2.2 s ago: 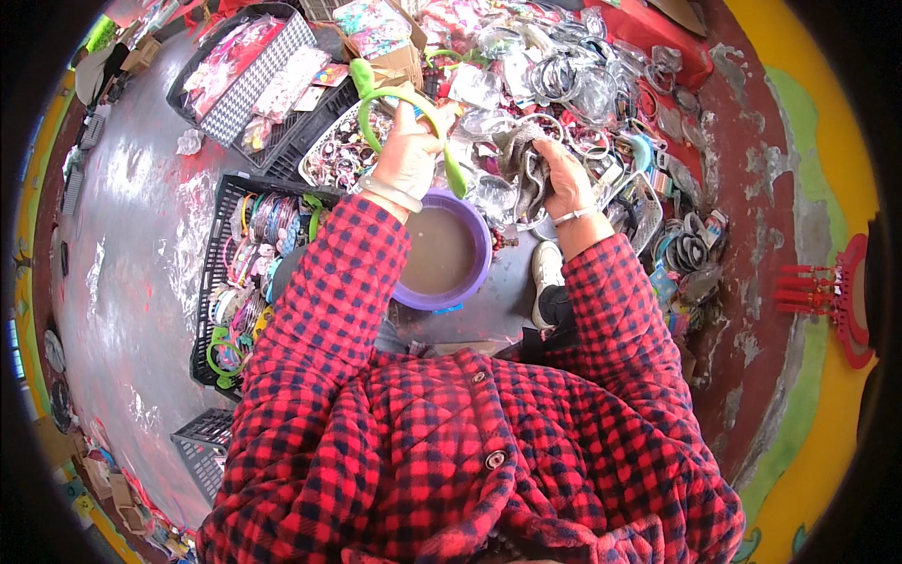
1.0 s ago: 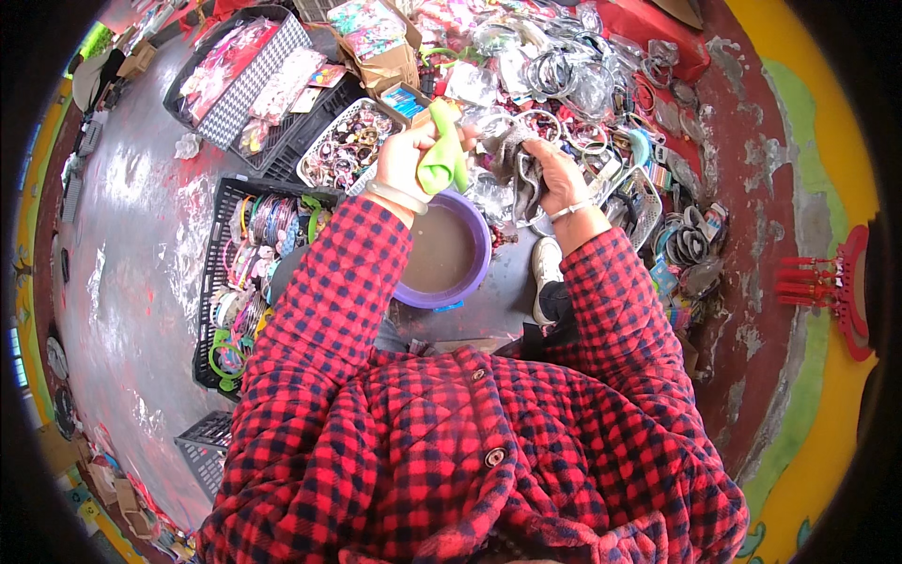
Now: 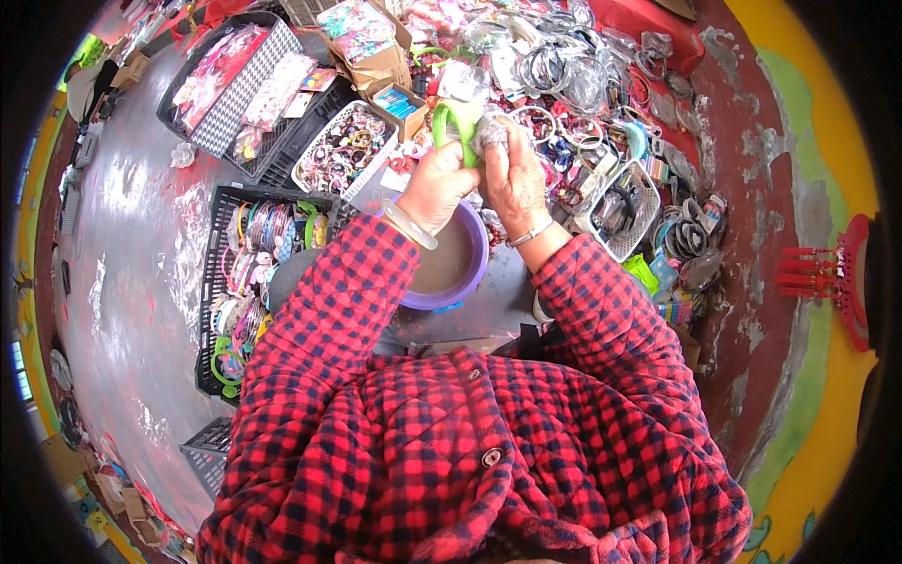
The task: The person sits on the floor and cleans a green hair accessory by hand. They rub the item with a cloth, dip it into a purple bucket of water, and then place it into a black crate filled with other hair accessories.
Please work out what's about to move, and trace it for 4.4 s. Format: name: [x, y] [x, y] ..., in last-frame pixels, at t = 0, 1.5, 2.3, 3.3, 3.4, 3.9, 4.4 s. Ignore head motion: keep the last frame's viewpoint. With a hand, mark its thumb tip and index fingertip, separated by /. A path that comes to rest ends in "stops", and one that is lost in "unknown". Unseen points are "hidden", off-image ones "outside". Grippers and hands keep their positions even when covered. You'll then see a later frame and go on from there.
green headband with ears: [458, 124] [431, 119] [431, 113] [451, 108] [469, 116] [456, 132] [434, 130]
grey cleaning cloth: [492, 137] [468, 144] [438, 149] [479, 172] [487, 180] [472, 193] [471, 199]
left hand: [480, 176]/[492, 158] [466, 159]/[472, 119] [428, 126]/[452, 121] [438, 123]/[456, 113] [453, 131]/[467, 121] [431, 132]/[454, 122] [415, 117]/[440, 110]
right hand: [490, 145]/[493, 125] [486, 160]/[469, 128] [461, 169]/[442, 143] [478, 153]/[464, 146] [477, 156]/[464, 145] [451, 176]/[441, 164] [453, 189]/[441, 181]

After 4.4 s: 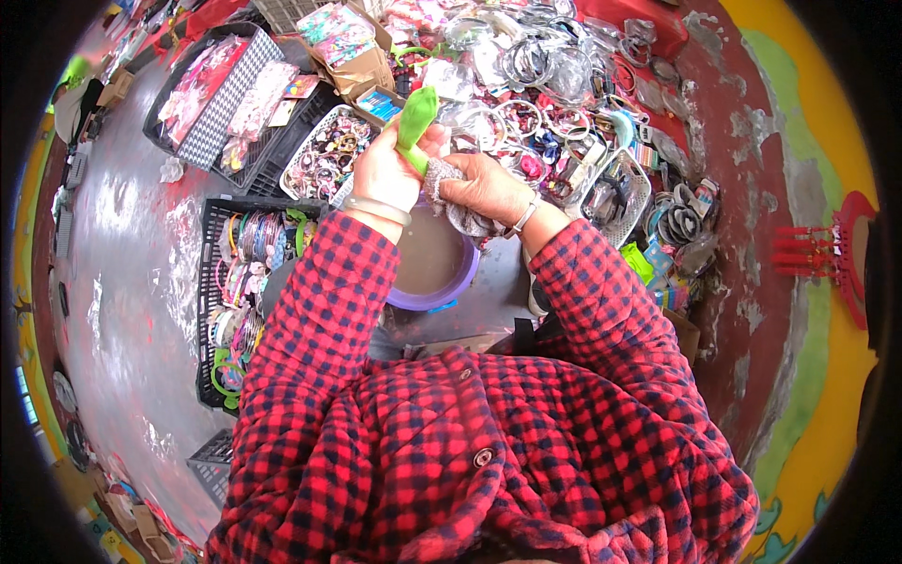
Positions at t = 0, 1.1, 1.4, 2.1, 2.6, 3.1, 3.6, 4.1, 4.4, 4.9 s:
green headband with ears: [416, 131] [423, 127] [428, 125] [464, 204] [481, 194] [483, 189] [483, 179] [476, 195] [474, 190] [451, 111]
grey cleaning cloth: [457, 197] [444, 150] [477, 138] [455, 149] [499, 134] [504, 134] [512, 126] [487, 137] [487, 133] [488, 165]
left hand: [395, 119]/[421, 110] [428, 130]/[446, 124] [430, 131]/[455, 130] [459, 179]/[477, 160] [484, 208]/[489, 199] [479, 195]/[488, 182] [482, 193]/[489, 182] [480, 199]/[479, 194] [476, 192]/[482, 184] [463, 176]/[471, 166]
right hand: [437, 189]/[426, 181] [462, 159]/[444, 132] [489, 143]/[482, 119] [474, 159]/[466, 120] [500, 129]/[502, 111] [502, 128]/[506, 106] [510, 129]/[509, 106] [491, 142]/[486, 122] [501, 132]/[498, 111] [495, 136]/[483, 124]

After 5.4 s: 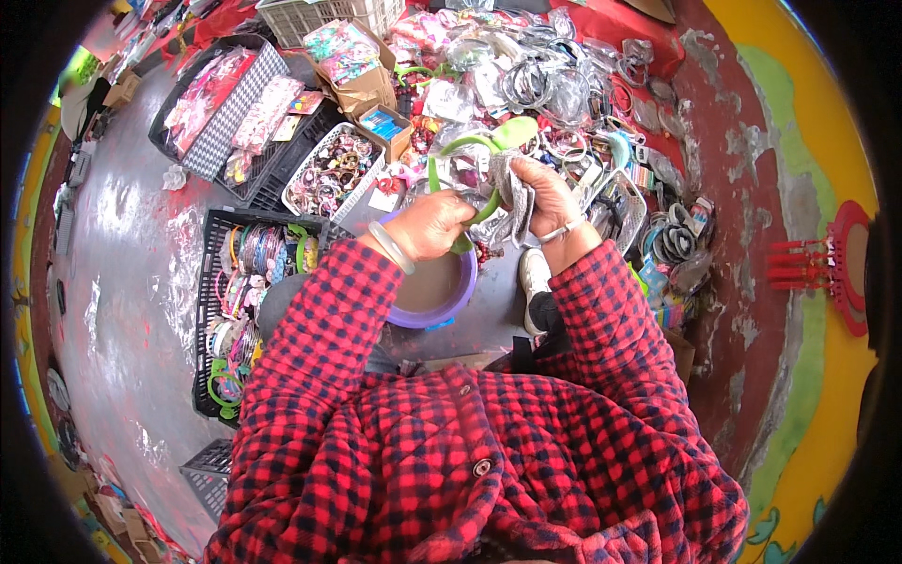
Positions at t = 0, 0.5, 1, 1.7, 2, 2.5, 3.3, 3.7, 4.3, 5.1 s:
green headband with ears: [469, 164] [445, 157] [440, 162] [433, 157] [434, 146] [458, 156] [441, 172] [441, 151] [410, 143] [436, 142]
grey cleaning cloth: [510, 195] [464, 197] [455, 204] [464, 201] [519, 166] [478, 197] [529, 162] [472, 162] [439, 178] [443, 195]
left hand: [463, 227]/[473, 220] [418, 148]/[433, 138] [418, 147]/[437, 145] [415, 145]/[440, 152] [426, 149]/[443, 148] [461, 196]/[480, 186] [419, 152]/[440, 147] [429, 154]/[441, 140] [382, 142]/[408, 134] [411, 149]/[425, 138]
right hand: [512, 161]/[498, 151] [458, 206]/[448, 178] [461, 217]/[441, 187] [468, 204]/[459, 193] [528, 147]/[501, 130] [482, 167]/[478, 152] [549, 131]/[541, 126] [472, 173]/[477, 143] [459, 203]/[438, 188] [440, 192]/[444, 171]

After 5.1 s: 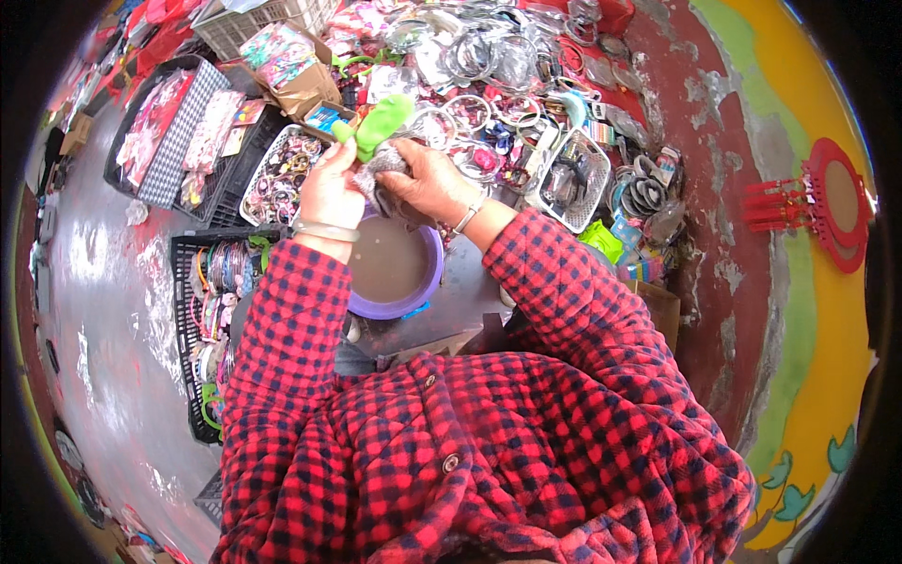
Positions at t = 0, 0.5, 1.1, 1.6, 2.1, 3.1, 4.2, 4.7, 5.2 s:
green headband with ears: [372, 128] [366, 127] [348, 157] [341, 168] [359, 170] [266, 185] [275, 206] [280, 201] [295, 199]
grey cleaning cloth: [386, 180] [390, 180] [397, 204] [429, 159] [405, 196] [403, 255] [400, 263] [400, 269] [397, 244]
left hand: [347, 140]/[360, 126] [354, 138]/[380, 136] [333, 135]/[358, 134] [311, 137]/[337, 131] [337, 136]/[356, 132] [226, 154]/[245, 136] [247, 174]/[266, 166] [257, 169]/[275, 165] [269, 158]/[287, 157]
right hand: [382, 178]/[385, 156] [383, 177]/[376, 154] [384, 196]/[378, 185] [429, 127]/[418, 123] [381, 190]/[379, 181] [410, 241]/[411, 225] [406, 265]/[410, 262] [406, 291]/[395, 271] [393, 247]/[385, 236]

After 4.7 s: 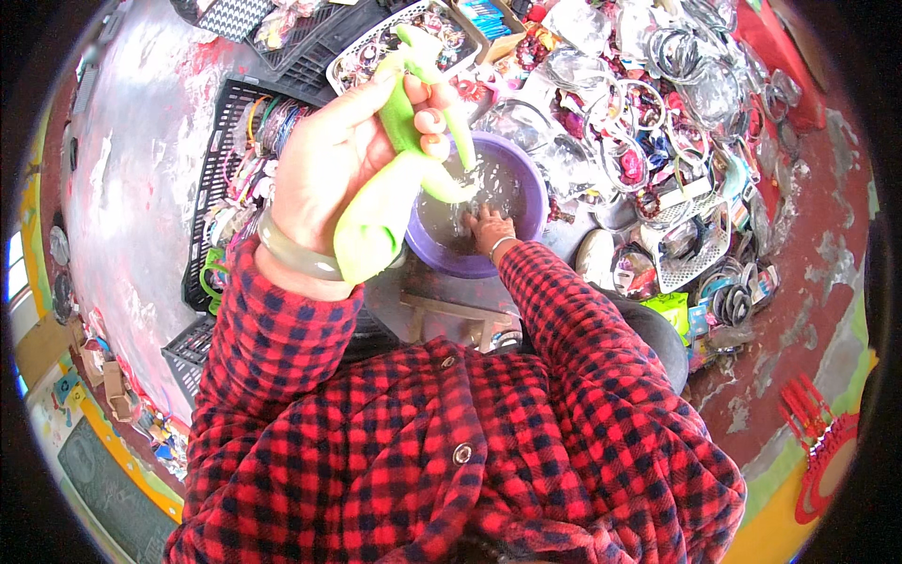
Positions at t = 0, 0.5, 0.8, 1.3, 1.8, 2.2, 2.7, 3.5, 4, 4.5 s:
green headband with ears: [406, 155] [432, 158] [444, 114] stops
grey cleaning cloth: [481, 216] [498, 202] [504, 218] [500, 235] [494, 242] [493, 244] [487, 268] [480, 231] [507, 229] [505, 263]
left hand: [384, 75]/[424, 87] [416, 66]/[452, 83] [428, 50]/[454, 59] [419, 44]/[445, 57] [429, 57]/[453, 62] [427, 60]/[446, 60] [431, 60]/[454, 60] [432, 54]/[456, 66] [428, 56]/[451, 66] [432, 65]/[448, 66]
right hand: [474, 242]/[474, 213] [492, 203]/[489, 184] [502, 222]/[492, 197] [495, 237]/[484, 217] [488, 244]/[479, 212] [476, 243]/[470, 227] [458, 230]/[475, 248] [489, 235]/[474, 199] [494, 230]/[485, 190] [486, 226]/[489, 235]

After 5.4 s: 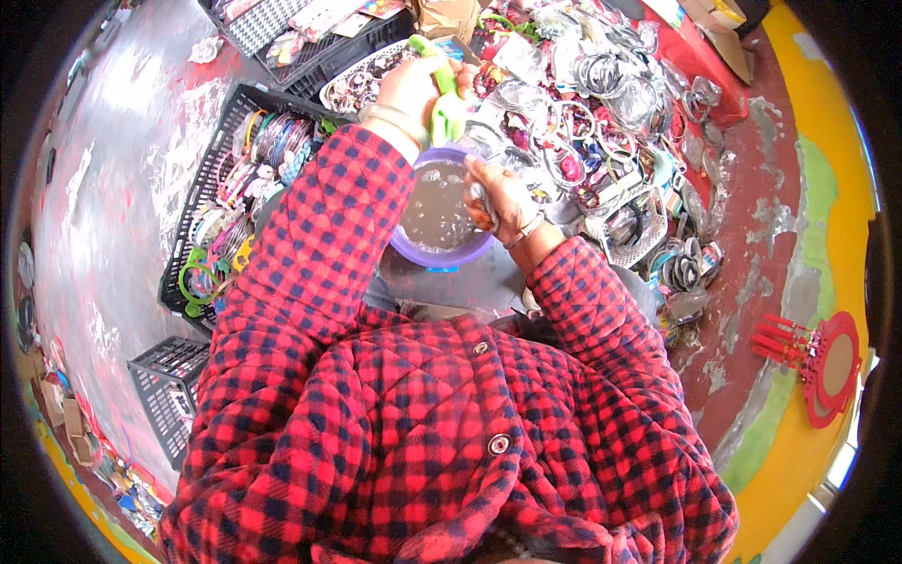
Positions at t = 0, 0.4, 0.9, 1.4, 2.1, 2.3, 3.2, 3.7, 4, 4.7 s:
green headband with ears: [444, 90] [465, 97] [503, 93] [501, 102] [521, 128] [554, 152] [551, 107] [558, 125] [540, 117] [538, 110]
grey cleaning cloth: [482, 195] [541, 140] [558, 133] [561, 133] [519, 165] [556, 165] [563, 153] [568, 147] stops
left hand: [441, 60]/[453, 65] [479, 85]/[491, 89] [517, 111]/[516, 98] [515, 124]/[516, 111] [531, 160]/[536, 148] [543, 185]/[555, 173] [537, 140]/[535, 143] [540, 180]/[531, 179] [533, 162]/[533, 167] [530, 169]/[526, 171]
right hand: [471, 165]/[464, 180] [559, 141]/[549, 115] [604, 145]/[607, 131] [635, 142]/[625, 138] [496, 167]/[487, 164] [545, 143]/[535, 131] [557, 131]/[543, 116] [591, 122]/[583, 118] [579, 122]/[565, 120] [582, 127]/[574, 120]

